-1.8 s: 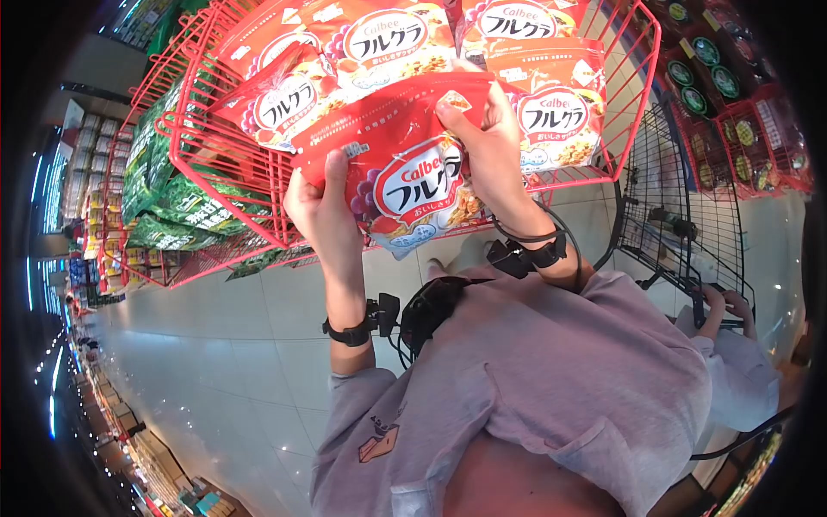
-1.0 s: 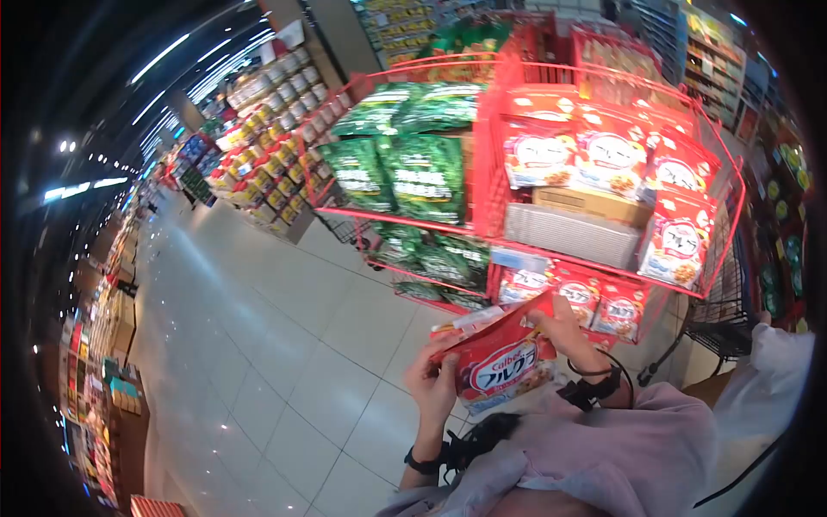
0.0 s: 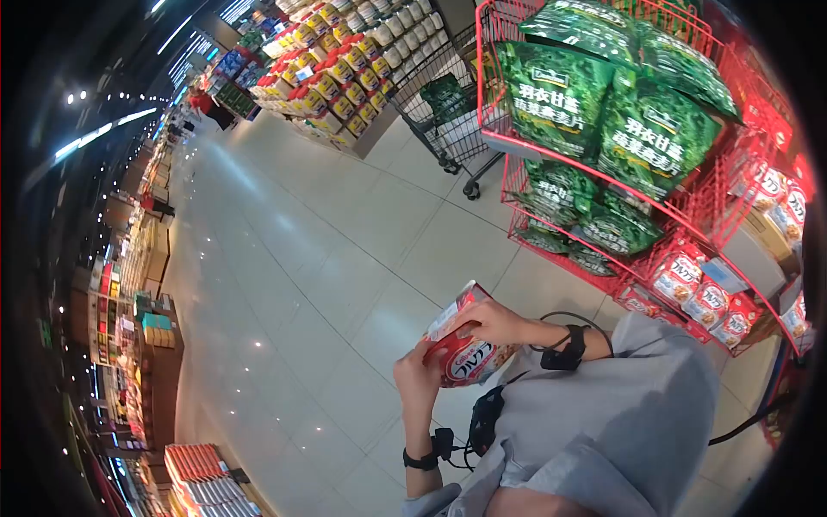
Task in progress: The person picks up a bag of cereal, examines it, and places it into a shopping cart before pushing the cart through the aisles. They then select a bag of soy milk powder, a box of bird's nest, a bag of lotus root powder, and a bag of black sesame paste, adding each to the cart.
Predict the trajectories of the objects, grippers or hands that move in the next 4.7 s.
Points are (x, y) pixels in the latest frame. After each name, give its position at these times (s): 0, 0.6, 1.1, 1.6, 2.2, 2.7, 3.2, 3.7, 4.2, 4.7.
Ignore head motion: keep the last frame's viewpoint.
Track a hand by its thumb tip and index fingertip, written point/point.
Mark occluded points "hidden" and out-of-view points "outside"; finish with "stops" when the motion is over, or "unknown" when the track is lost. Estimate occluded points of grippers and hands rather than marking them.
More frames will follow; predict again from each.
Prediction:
red Calbee cereal bags: (468, 343) (394, 183) (389, 84) (425, 68) (482, 89) (492, 92) (493, 97) (494, 95) stops
left hand: (440, 351)/(433, 348) (377, 180)/(377, 173) (376, 75)/(377, 71) (420, 57)/(413, 54) (480, 82)/(482, 83) (496, 81)/(494, 89) (483, 81)/(483, 97) (480, 83)/(484, 98) (487, 83)/(490, 92) (492, 81)/(493, 94)
right hand: (468, 333)/(450, 329) (394, 170)/(383, 166) (429, 80)/(426, 79) (479, 76)/(476, 77) (437, 87)/(441, 89) (426, 88)/(433, 91) (430, 92)/(435, 96) stops

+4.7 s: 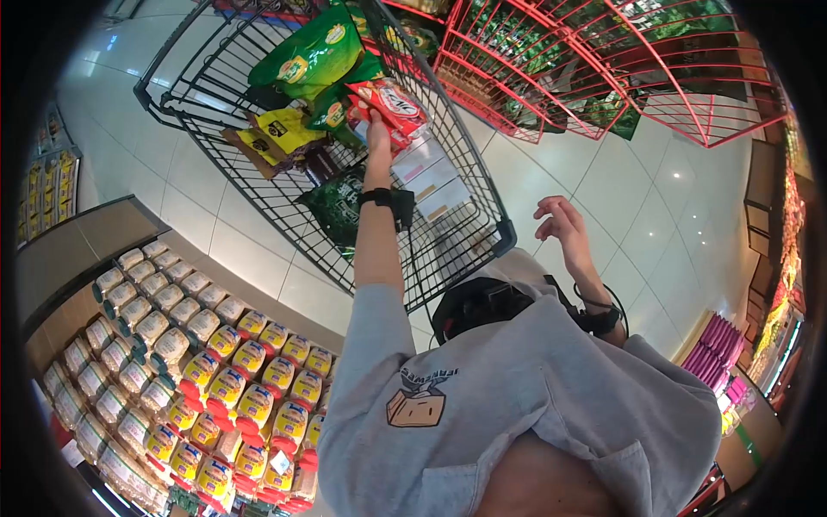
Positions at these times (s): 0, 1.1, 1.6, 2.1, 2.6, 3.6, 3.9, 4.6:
red Calbee cereal bags: (386, 112) (202, 160) stops
black wire shopping cart: (342, 149) (339, 153) (281, 160) (228, 193) (183, 206) (131, 216) (118, 221) (85, 189)
left hand: (371, 109)/(386, 116) (416, 283)/(426, 277) (288, 311)/(291, 314) (267, 252)/(248, 253) (262, 176)/(229, 173) (165, 303)/(160, 300) (141, 317)/(143, 315) (89, 265)/(89, 261)
right hand: (556, 204)/(542, 206) (501, 259)/(478, 256) (384, 358)/(372, 341) (382, 196)/(369, 177) (295, 126)/(247, 103) (134, 149)/(127, 119) (127, 172)/(124, 161) (90, 148)/(93, 143)

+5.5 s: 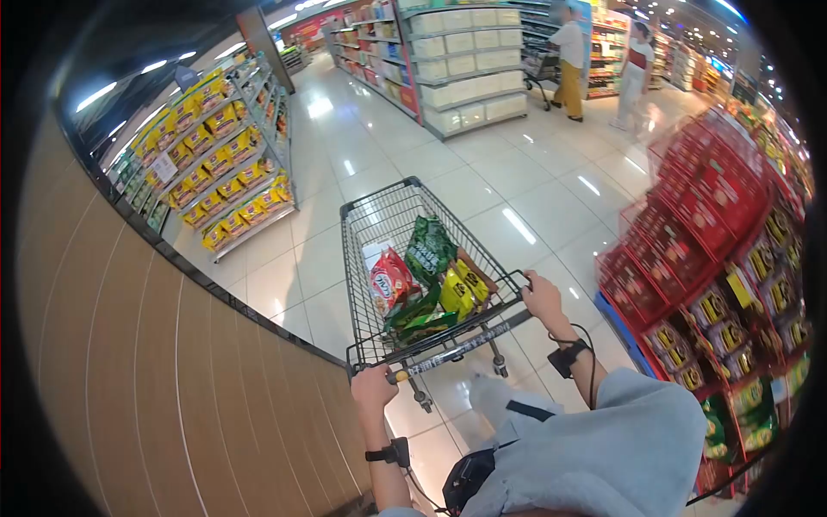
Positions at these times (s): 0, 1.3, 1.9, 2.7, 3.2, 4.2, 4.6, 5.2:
black wire shopping cart: (424, 278) (338, 126) (329, 104) (320, 89) (314, 82) (304, 80) (301, 81) (297, 84)
left hand: (389, 383)/(389, 373) (310, 152)/(310, 151) (307, 119)/(307, 119) (304, 97)/(304, 97) (304, 89)/(303, 89) (294, 85)/(293, 85) (274, 81)/(272, 80) (246, 89)/(245, 89)
right hand: (523, 290)/(526, 273) (375, 117)/(383, 115) (358, 94)/(362, 93) (343, 80)/(347, 80) (324, 75)/(328, 77) (308, 77)/(312, 78) (303, 78)/(307, 79) (300, 79)/(305, 80)

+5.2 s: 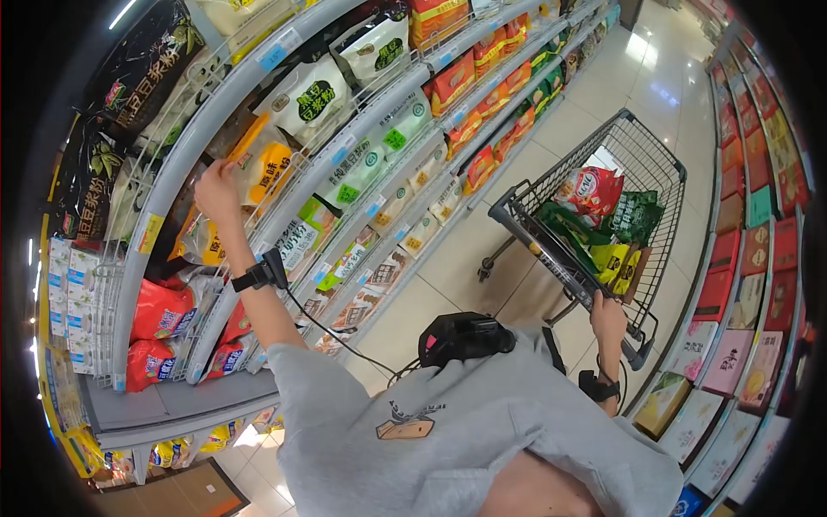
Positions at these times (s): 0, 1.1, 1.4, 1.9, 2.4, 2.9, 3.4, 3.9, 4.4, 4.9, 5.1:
black wire shopping cart: (601, 220) (638, 219) (638, 219) (638, 219) (638, 219) (638, 219) (638, 219) (638, 219) (630, 216) (638, 213) (642, 208)
orange and clear soy milk powder bag: (261, 165) (586, 208) (592, 196) (595, 206) (603, 216) (631, 230) (628, 229) (611, 227) (624, 139) (641, 202) (634, 193)
left hand: (230, 165)/(224, 162) (625, 151)/(620, 146) (599, 129)/(586, 103) (603, 241)/(601, 219) (617, 242)/(605, 224) (634, 279)/(630, 260) (620, 249)/(621, 207) (626, 183)/(633, 182) (639, 125)/(630, 121) (660, 190)/(653, 185) (649, 193)/(646, 192)
right hand: (598, 292)/(601, 311) (588, 276)/(598, 232) (611, 267)/(617, 237) (623, 259)/(613, 250) (620, 280)/(621, 255) (640, 293)/(645, 269) (637, 287)/(655, 264) (628, 269)/(654, 246) (668, 310)/(672, 310) stops

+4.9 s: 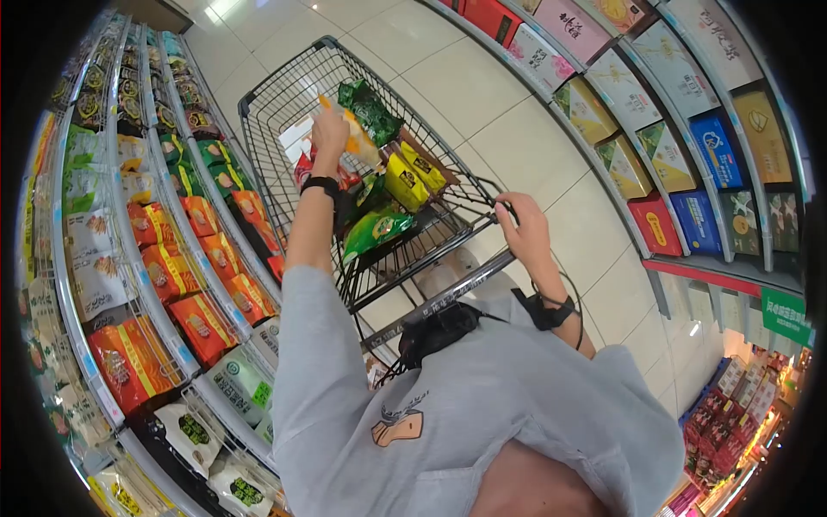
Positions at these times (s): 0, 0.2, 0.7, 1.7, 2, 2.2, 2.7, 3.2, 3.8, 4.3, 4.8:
black wire shopping cart: (362, 174) (357, 162) (351, 153) (362, 166) (362, 161) (367, 159) (351, 150) (297, 129) (247, 89) (235, 42) (215, 26)
orange and clear soy milk powder bag: (351, 136) (339, 136) (353, 155) hidden hidden hidden hidden hidden hidden hidden hidden
left hand: (340, 115)/(333, 121) (343, 125)/(340, 128) (384, 156)/(365, 157) (371, 264)/(360, 245) (427, 273)/(385, 245) (425, 272)/(389, 238) (419, 265)/(383, 231) (364, 206)/(336, 181) (250, 175)/(246, 185) (214, 126)/(214, 134) (192, 91)/(191, 99)
right hand: (499, 207)/(502, 200) (499, 205)/(504, 199) (497, 201)/(499, 197) (476, 171)/(483, 172) (473, 167)/(479, 168) (479, 177)/(482, 178) (476, 167)/(478, 168) (422, 112)/(425, 113) (351, 69)/(356, 67) (302, 42)/(302, 41) (267, 15)/(270, 16)

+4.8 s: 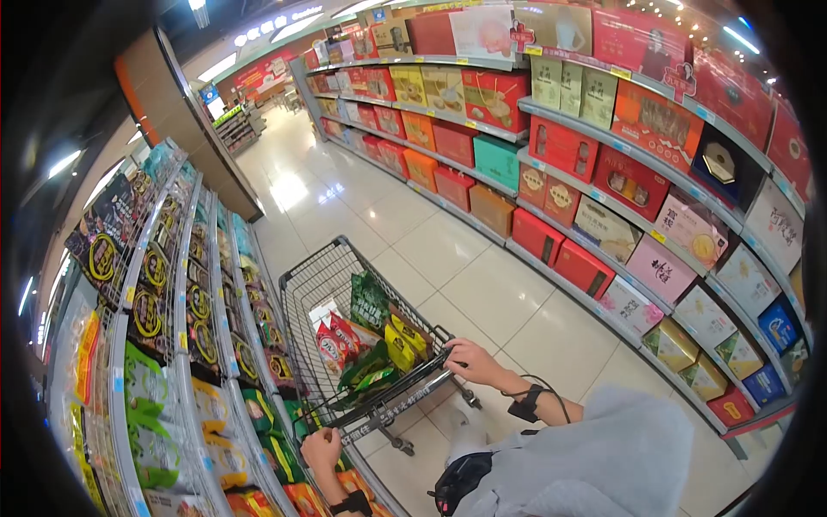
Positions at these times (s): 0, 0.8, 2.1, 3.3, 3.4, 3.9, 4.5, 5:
black wire shopping cart: (355, 339) (332, 235) (396, 78) hidden hidden hidden hidden hidden
left hand: (335, 430)/(330, 434) (369, 270)/(361, 288) (445, 62)/(447, 60) (483, 13)/(480, 8) stops
right hand: (449, 364)/(450, 363) (490, 162)/(485, 170) (494, 128)/(490, 133) (494, 122)/(492, 128) (496, 123)/(494, 128) (499, 124)/(497, 128) (496, 124)/(494, 129) (492, 129)/(491, 134)

